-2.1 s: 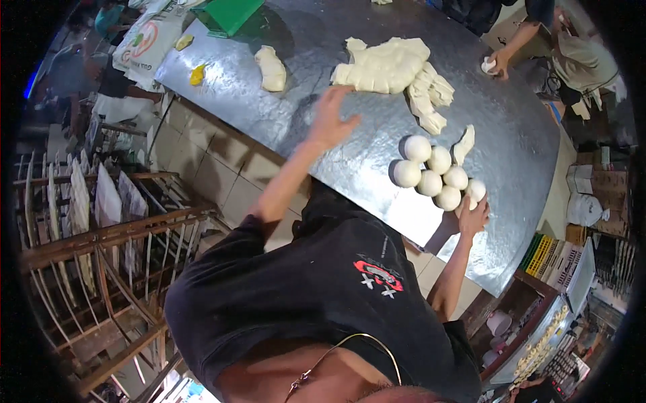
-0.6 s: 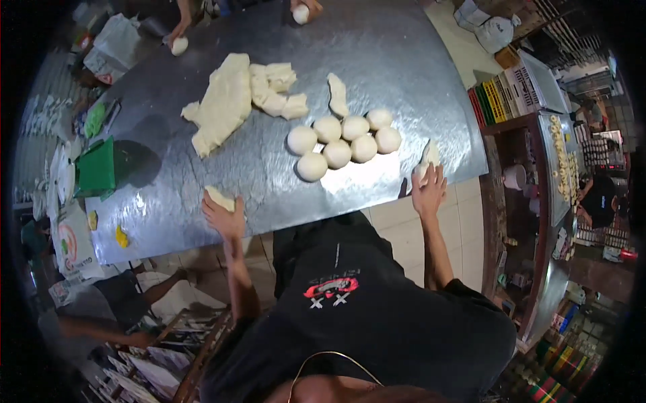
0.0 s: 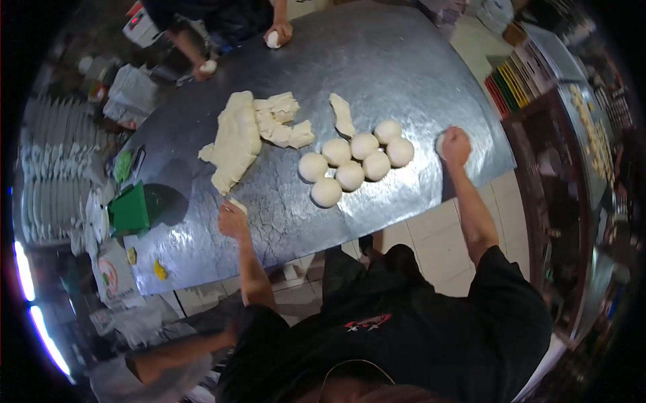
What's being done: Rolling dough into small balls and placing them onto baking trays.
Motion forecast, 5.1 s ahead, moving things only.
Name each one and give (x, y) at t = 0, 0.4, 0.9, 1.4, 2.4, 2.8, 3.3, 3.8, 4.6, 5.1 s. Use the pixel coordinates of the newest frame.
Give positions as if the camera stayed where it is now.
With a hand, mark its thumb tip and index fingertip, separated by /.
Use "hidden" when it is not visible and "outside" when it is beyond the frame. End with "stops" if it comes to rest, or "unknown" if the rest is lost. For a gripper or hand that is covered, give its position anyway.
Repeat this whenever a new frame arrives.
dough ball: (236, 208) (237, 224) (243, 228) (244, 220) (262, 248) (254, 237) (266, 237) (268, 248) (263, 200) (271, 216)
dough ball: (445, 145) (467, 132) (450, 157) (454, 157) (435, 182) (441, 161) (450, 172) (439, 182) (443, 133) (444, 134)
left hand: (228, 201)/(228, 209) (230, 223)/(238, 226) (248, 220)/(240, 219) (228, 217)/(231, 215) (270, 230)/(262, 230) (244, 227)/(246, 227) (275, 225)/(266, 222) (275, 226)/(271, 227) (271, 194)/(258, 193) (286, 209)/(269, 209)
right hand: (451, 131)/(451, 137) (465, 126)/(464, 135) (451, 146)/(455, 148) (473, 135)/(471, 141) (430, 155)/(429, 156) (455, 144)/(450, 151) (443, 154)/(446, 160) (434, 152)/(435, 153) (429, 128)/(440, 122) (428, 136)/(443, 127)

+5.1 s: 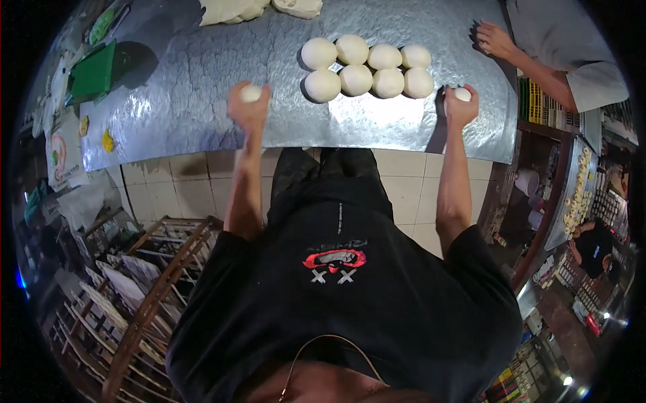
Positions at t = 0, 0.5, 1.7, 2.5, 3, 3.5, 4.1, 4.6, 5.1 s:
dough ball: (250, 94) (305, 93) (352, 3) stops
dough ball: (461, 96) (411, 117) (352, 24) stops
dough ball: hidden hidden outside (245, 97) (267, 124) (232, 114) (255, 90) (269, 105) (235, 103)
dough ball: hidden hidden (296, 10) (441, 114) (434, 124) (445, 133) (450, 105) (436, 114) (451, 113)
left hand: (269, 93)/(250, 87) (326, 98)/(303, 79) (306, 1)/outside (255, 97)/(242, 84) (287, 116)/(277, 125) (251, 122)/(241, 111) (253, 52)/(246, 58) (276, 89)/(269, 93) (246, 95)/(236, 93)
right hand: (447, 88)/(465, 89) (398, 117)/(419, 94) (304, 32)/(307, 19) (443, 104)/(453, 102) (428, 112)/(427, 121) (448, 125)/(452, 129) (468, 69)/(467, 78) (444, 95)/(444, 105) (456, 92)/(453, 98)

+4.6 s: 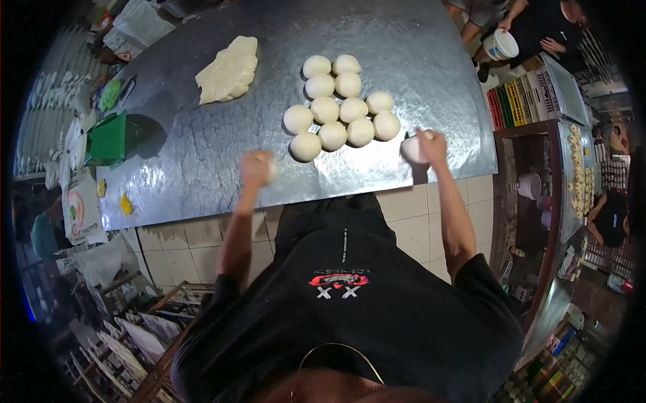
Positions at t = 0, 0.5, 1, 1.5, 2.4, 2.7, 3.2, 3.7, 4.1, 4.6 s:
dough ball: (266, 169) (238, 170) (236, 172) (250, 160) (241, 167) (226, 157) (244, 171) (278, 172) (310, 139) (340, 62)
dough ball: (415, 149) (429, 144) (429, 146) (423, 145) (425, 142) (451, 126) (444, 135) (422, 129) (337, 152) (344, 81)
left hand: (270, 155)/(266, 159) (246, 162)/(237, 161) (220, 160)/(224, 162) (265, 158)/(261, 160) (242, 162)/(239, 156) (222, 141)/(211, 143) (254, 166)/(235, 169) (288, 169)/(275, 161) (321, 144)/(301, 117) (240, 101)/(231, 90)
right hand: (417, 130)/(421, 139) (428, 123)/(429, 130) (461, 124)/(452, 132) (431, 124)/(430, 132) (427, 126)/(436, 124) (446, 112)/(460, 116) (434, 130)/(452, 126) (411, 132)/(430, 120) (325, 160)/(333, 118) (302, 91)/(313, 66)

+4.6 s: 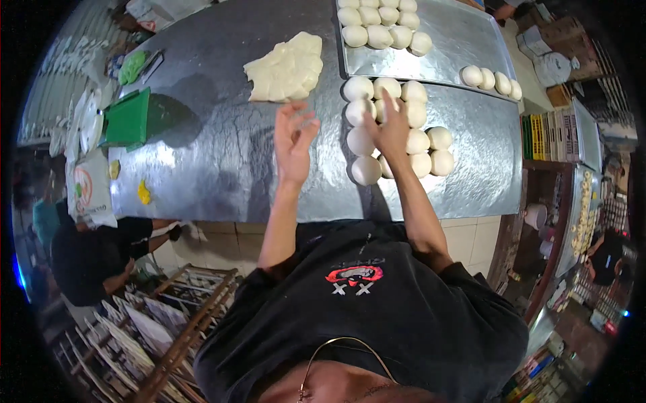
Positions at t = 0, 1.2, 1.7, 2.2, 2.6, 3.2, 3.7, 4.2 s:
cluster of eight dough balls: (402, 153) (402, 153) (402, 153) (402, 153) (399, 159) (444, 104) (467, 35) (467, 35)
dough ball: (358, 90) (431, 57) (502, 43) stops
dough ball: (360, 112) (432, 88) (488, 34) stops
dough ball: (414, 93) (489, 69) (507, 69) stops
dough ball: (415, 114) (486, 92) (495, 60) stops
dough ball: (388, 89) (457, 62) (505, 54) stops
dough ball: (385, 110) (456, 93) (491, 48) stops
left hand: (316, 121)/(302, 104) (468, 82)/(450, 41) (476, 34)/(482, 7) (329, 153)/(314, 135) (363, 160)/(357, 150) (466, 76)/(450, 45) outside (298, 169)/(276, 166)
right hand: (369, 113)/(386, 90) (492, 89)/(497, 65) (499, 69)/(511, 75) (448, 145)/(463, 129) (421, 173)/(431, 142) (482, 137)/(460, 111) (478, 58)/(484, 64) (379, 125)/(383, 111)

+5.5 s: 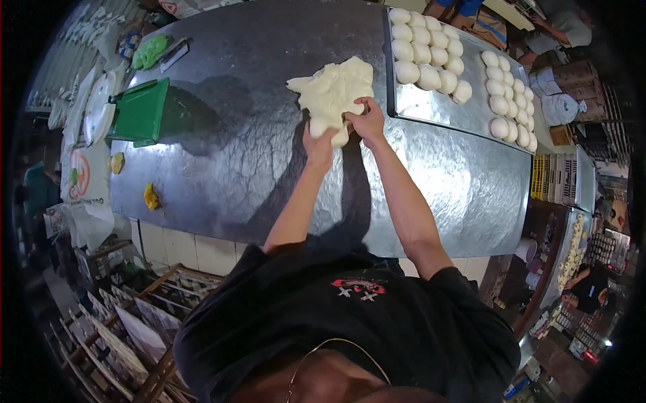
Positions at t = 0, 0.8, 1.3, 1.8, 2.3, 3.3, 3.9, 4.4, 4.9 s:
large dough slab: (334, 93) (339, 111) (340, 123) stops
dough ball: (323, 126) (301, 185) (293, 191) (310, 189) (301, 168) (273, 182) (319, 206) (261, 166) (264, 178)
dough ball: hidden (376, 177) (432, 247) (440, 222) (454, 184) (427, 195) (393, 183) (444, 190) (436, 186)
left hand: (336, 127)/(322, 115) (311, 199)/(289, 179) (340, 178)/(337, 150) (319, 199)/(314, 180) (298, 141)/(293, 150) (305, 174)/(293, 167) (326, 197)/(321, 194) (275, 165)/(265, 163) (263, 145)/(261, 145)
right hand: (344, 115)/(354, 106) (373, 184)/(379, 175) (433, 263)/(441, 260) (420, 241)/(435, 227) (464, 170)/(465, 175) (425, 184)/(429, 184) (397, 176)/(399, 182) (450, 169)/(450, 170) (457, 154)/(452, 160)

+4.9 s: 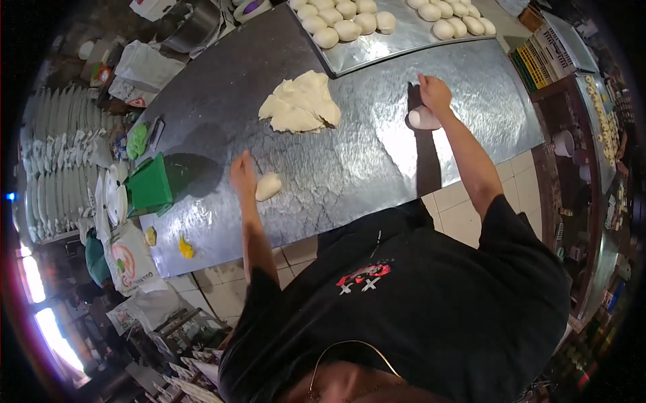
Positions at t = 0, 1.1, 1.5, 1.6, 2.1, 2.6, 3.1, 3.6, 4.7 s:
dough ball: (266, 186) (283, 208) (267, 195) (261, 198) (321, 176) (357, 162) (422, 68) outside hidden
dough ball: (423, 118) (407, 140) (407, 123) (422, 123) (391, 114) (376, 118) (435, 89) outside hidden
left hand: (250, 159)/(251, 161) (291, 190)/(287, 192) (266, 190)/(263, 183) (262, 192)/(256, 186) (328, 171)/(310, 166) (363, 159)/(349, 149) (435, 79)/(392, 46) (394, 131)/(375, 119) (316, 151)/(294, 142)
right hand: (421, 76)/(425, 86) (391, 121)/(397, 127) (403, 116)/(410, 107) (411, 121)/(421, 107) (385, 118)/(395, 101) (375, 124)/(377, 104) (421, 86)/(425, 54) outside (323, 115)/(315, 78)

